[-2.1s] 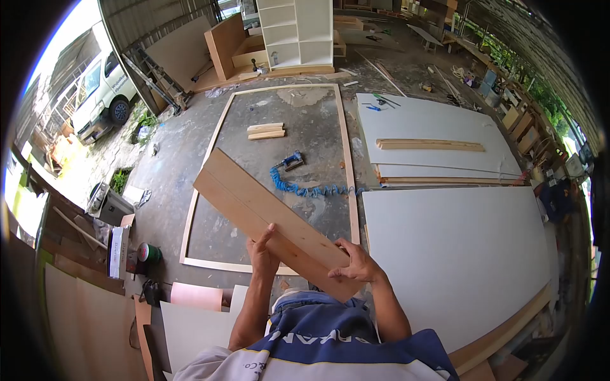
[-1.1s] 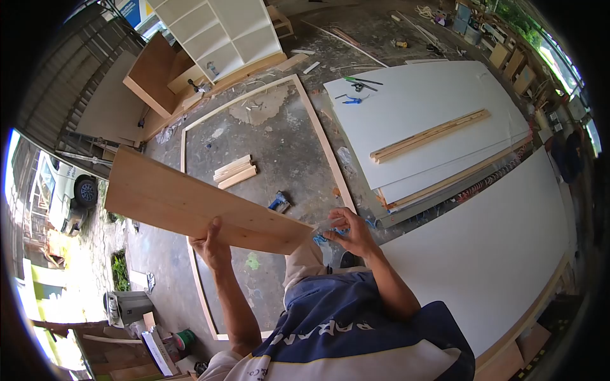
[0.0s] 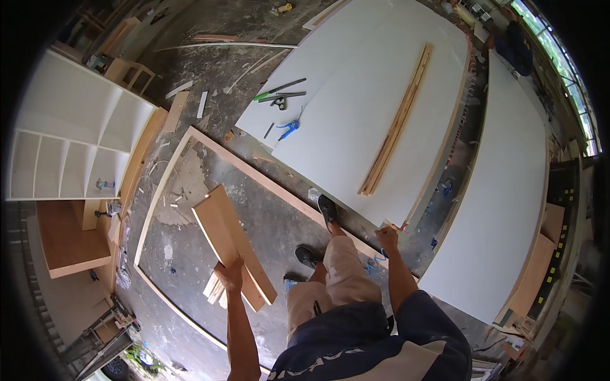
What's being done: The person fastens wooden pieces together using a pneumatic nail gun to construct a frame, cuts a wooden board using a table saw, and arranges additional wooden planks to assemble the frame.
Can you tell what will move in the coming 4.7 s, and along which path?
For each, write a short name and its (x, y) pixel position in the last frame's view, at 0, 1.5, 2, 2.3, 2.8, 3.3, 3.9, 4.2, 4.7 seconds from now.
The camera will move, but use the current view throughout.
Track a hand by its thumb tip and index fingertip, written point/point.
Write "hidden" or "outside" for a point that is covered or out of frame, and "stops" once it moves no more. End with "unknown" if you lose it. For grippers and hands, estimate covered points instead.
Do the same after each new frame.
short wooden plank: (242, 245) (278, 203) (237, 239) (209, 293) (202, 340) (194, 343) (136, 333) (122, 323) (112, 319)
short wooden plank: (226, 253) (263, 204) (223, 242) (199, 303) (197, 353) (190, 357) (132, 342) (119, 331) (107, 323)
long wooden strip: (402, 122) (403, 136) (410, 101) (382, 119) (224, 204) (128, 233) (89, 233) (86, 239) (97, 246)
long wooden strip: (406, 124) (410, 140) (420, 105) (403, 116) (258, 179) (140, 212) (96, 228) (91, 237) (99, 247)
left hand: (240, 259)/(235, 257) (272, 219)/(264, 216) (237, 252)/(226, 246) (211, 305)/(208, 307) (203, 348)/(202, 348) (196, 351)/(196, 351) (136, 338)/(137, 341) (122, 328)/(125, 332) (111, 323)/(112, 324)
right hand: (377, 230)/(381, 231) (388, 185)/(393, 185) (406, 145)/(401, 145) (375, 167)/(368, 169) (214, 246)/(209, 230) (126, 254)/(125, 249) (94, 240)/(95, 237) (94, 250)/(95, 246) (103, 262)/(105, 258)

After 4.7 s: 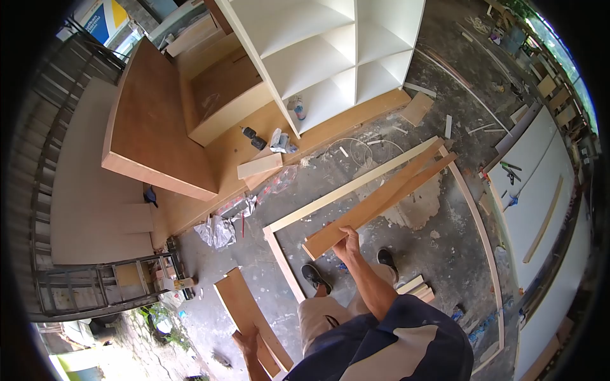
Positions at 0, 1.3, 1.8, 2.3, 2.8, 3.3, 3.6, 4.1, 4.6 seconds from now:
short wooden plank: (259, 320) (286, 277) (286, 262) (286, 260) (288, 259) (287, 258) (280, 256) (280, 257) (276, 250)
short wooden plank: (245, 326) (268, 271) (270, 260) (271, 258) (264, 265) (258, 249) stops
long wooden strip: (376, 200) (277, 217) (277, 217) (277, 217) (280, 219) (280, 218) (280, 212) stops
long wooden strip: (386, 205) (308, 219) (372, 219) (357, 217) stops
left hand: (256, 328)/(252, 328) (279, 278)/(278, 277) (280, 264)/(279, 263) (277, 259)/(273, 262) (268, 264)/(262, 270) (291, 258)/(278, 256) (284, 258)/(271, 254) (283, 255)/(272, 252) (282, 253)/(271, 249)
right hand: (340, 226)/(338, 220) (289, 225)/(298, 229) (355, 246)/(364, 251) (301, 209)/(296, 199) (307, 209)/(304, 204) (308, 215)/(304, 207) (307, 215)/(301, 206) (304, 216)/(298, 208) (303, 217)/(298, 208)

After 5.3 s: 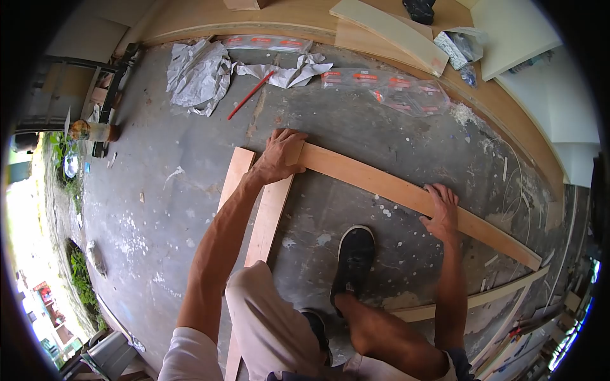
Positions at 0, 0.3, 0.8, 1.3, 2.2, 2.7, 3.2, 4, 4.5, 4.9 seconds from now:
long wooden strip: (419, 199) (422, 200) (422, 200) (424, 202) (423, 200) (421, 199) (429, 201) (447, 211) (423, 200) (421, 198)
left hand: (302, 171)/(306, 138) (300, 171)/(306, 142) (298, 170)/(306, 143) (295, 167)/(306, 141) (296, 168)/(306, 141) (297, 168)/(306, 143) (297, 167)/(305, 143) (298, 165)/(309, 142) (301, 165)/(306, 130) (302, 152)/(305, 136)
right hand: (424, 216)/(428, 185) (443, 218)/(440, 193) (443, 219)/(440, 193) (443, 217)/(440, 193) (443, 215)/(440, 196) (441, 216)/(441, 195) (453, 224)/(456, 203) (454, 220)/(454, 208) (449, 224)/(455, 203) (450, 224)/(455, 203)

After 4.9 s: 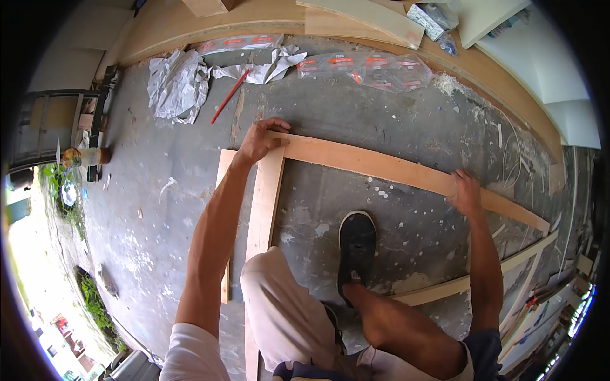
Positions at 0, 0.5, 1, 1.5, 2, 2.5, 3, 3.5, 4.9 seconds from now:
short wooden plank: (264, 200) (264, 200) (264, 202) (264, 202) (264, 201) (264, 201) (263, 199) (259, 225) (259, 225)
long wooden strip: (417, 174) (416, 174) (416, 176) (416, 175) (415, 173) (416, 174) (428, 180) (479, 227) (479, 227)
left hand: (287, 144)/(288, 128) (288, 142)/(290, 126) (288, 142)/(290, 125) (288, 141)/(289, 124) (288, 141)/(283, 121) (288, 140)/(285, 122) (288, 140)/(288, 117) (273, 206)/(242, 177) outside
right hand: (450, 198)/(453, 176) (450, 198)/(453, 176) (451, 197)/(452, 177) (449, 198)/(452, 174) (412, 187)/(415, 160) (405, 181)/(408, 164) (403, 183)/(405, 160) (414, 302)/(435, 280) outside

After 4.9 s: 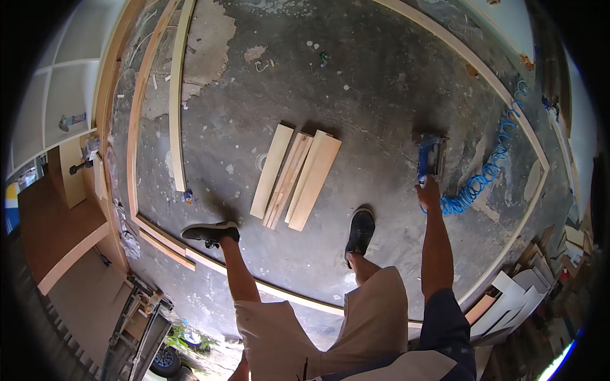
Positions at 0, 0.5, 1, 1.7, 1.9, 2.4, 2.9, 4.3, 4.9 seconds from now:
long wooden strip: (136, 100) (136, 100) (136, 100) (136, 100) (136, 100) (136, 100) (136, 100) (123, 184) (124, 183)
blue pneumatic nail gun: (430, 160) (422, 161) (300, 290) (127, 308) (115, 283) (101, 253) (108, 264) (149, 204) (140, 207)
left hand: (260, 347)/(258, 342) outside/(293, 379) (316, 377)/(317, 372) (203, 340)/(203, 331) (170, 318)/(170, 311) (129, 277)/(129, 272) (124, 269)/(124, 266) (137, 214)/(134, 211) (138, 213)/(135, 211)
right hand: (415, 185)/(425, 176) (418, 179)/(429, 171) (345, 286)/(351, 273) (154, 304)/(150, 299) (138, 283)/(137, 277) (117, 256)/(117, 248) (122, 275)/(123, 274) (157, 210)/(155, 206) (145, 231)/(141, 221)

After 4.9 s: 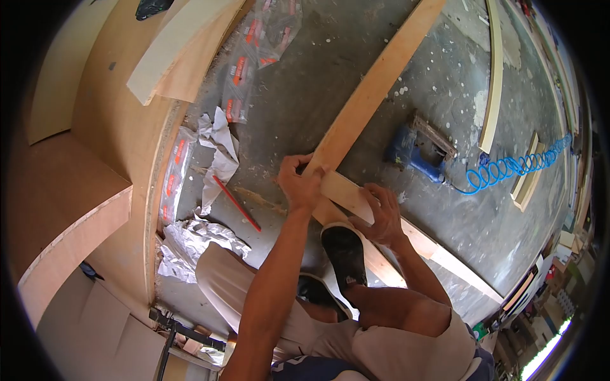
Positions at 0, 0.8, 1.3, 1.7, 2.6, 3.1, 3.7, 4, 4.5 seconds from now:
short wooden plank: (376, 211) (368, 208) (370, 212) (370, 214) (359, 212) stops
long wooden strip: (388, 69) (388, 65) (391, 62) (392, 52) (382, 54) stops
blue pneumatic nail gun: (419, 150) (419, 150) (421, 148) (393, 188) (360, 191) stops
right hand: (359, 216)/(367, 189) (384, 196)/(397, 168) (426, 168)/(433, 159) (400, 217)/(400, 202) (372, 217)/(379, 213) (369, 216)/(377, 212) (369, 216)/(379, 212) (370, 215)/(378, 212) (373, 215)/(374, 203)

